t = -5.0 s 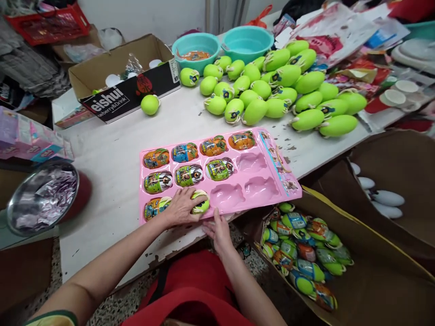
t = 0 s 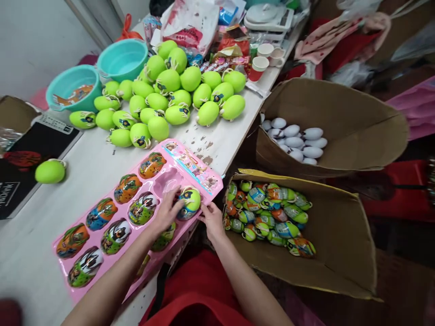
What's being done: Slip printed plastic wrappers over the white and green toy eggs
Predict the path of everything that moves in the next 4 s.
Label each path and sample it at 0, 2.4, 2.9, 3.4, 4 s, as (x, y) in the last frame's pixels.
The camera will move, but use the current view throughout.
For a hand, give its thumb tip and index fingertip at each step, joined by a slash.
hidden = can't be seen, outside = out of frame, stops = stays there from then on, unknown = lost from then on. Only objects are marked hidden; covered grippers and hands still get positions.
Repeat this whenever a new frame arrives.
green egg with blue wrapper: (188, 203) hidden hidden hidden (183, 213)
left hand: (184, 202)/(182, 186) (254, 210)/(254, 197) (271, 209)/(270, 196) (240, 232)/(233, 221) (241, 244)/(234, 228)
right hand: (201, 201)/(201, 202) (306, 212)/(311, 205) (290, 204)/(294, 194) (264, 240)/(263, 222) (281, 220)/(279, 211)

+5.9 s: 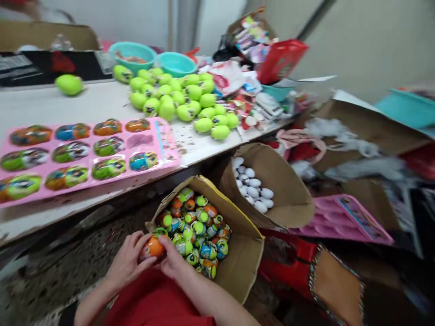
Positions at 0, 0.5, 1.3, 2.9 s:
pink plastic egg tray: (88, 156) (88, 156) (88, 156) (113, 156)
egg with bright orange wrapper: (154, 248) (194, 196) (141, 144) (143, 147)
left hand: (152, 252)/(151, 234) (128, 209)/(132, 202) (141, 155)/(145, 134) (160, 163)/(162, 147)
right hand: (160, 235)/(155, 234) (212, 200)/(201, 193) (159, 144)/(165, 147) (173, 142)/(181, 152)

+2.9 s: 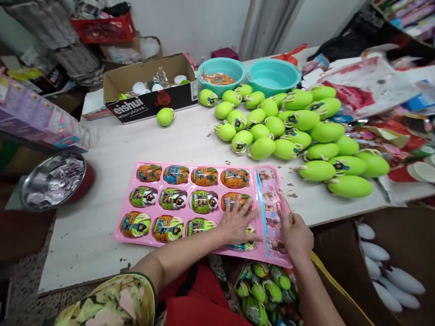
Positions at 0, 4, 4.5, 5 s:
yellow-taped cardboard box of wrapped eggs: (279, 292) outside outside outside
right hand: (279, 207)/(284, 215) outside outside outside

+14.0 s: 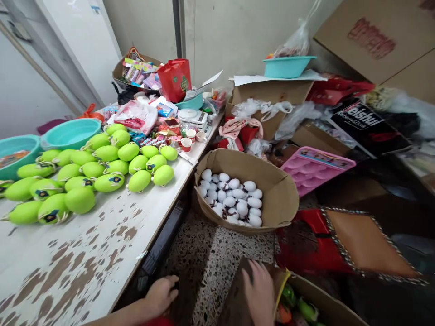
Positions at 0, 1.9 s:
rounded cardboard box of white eggs: (246, 190) (236, 191)
left hand: (181, 291)/(186, 283) (163, 243)/(168, 226)
right hand: (234, 256)/(236, 249) (206, 225)/(207, 231)

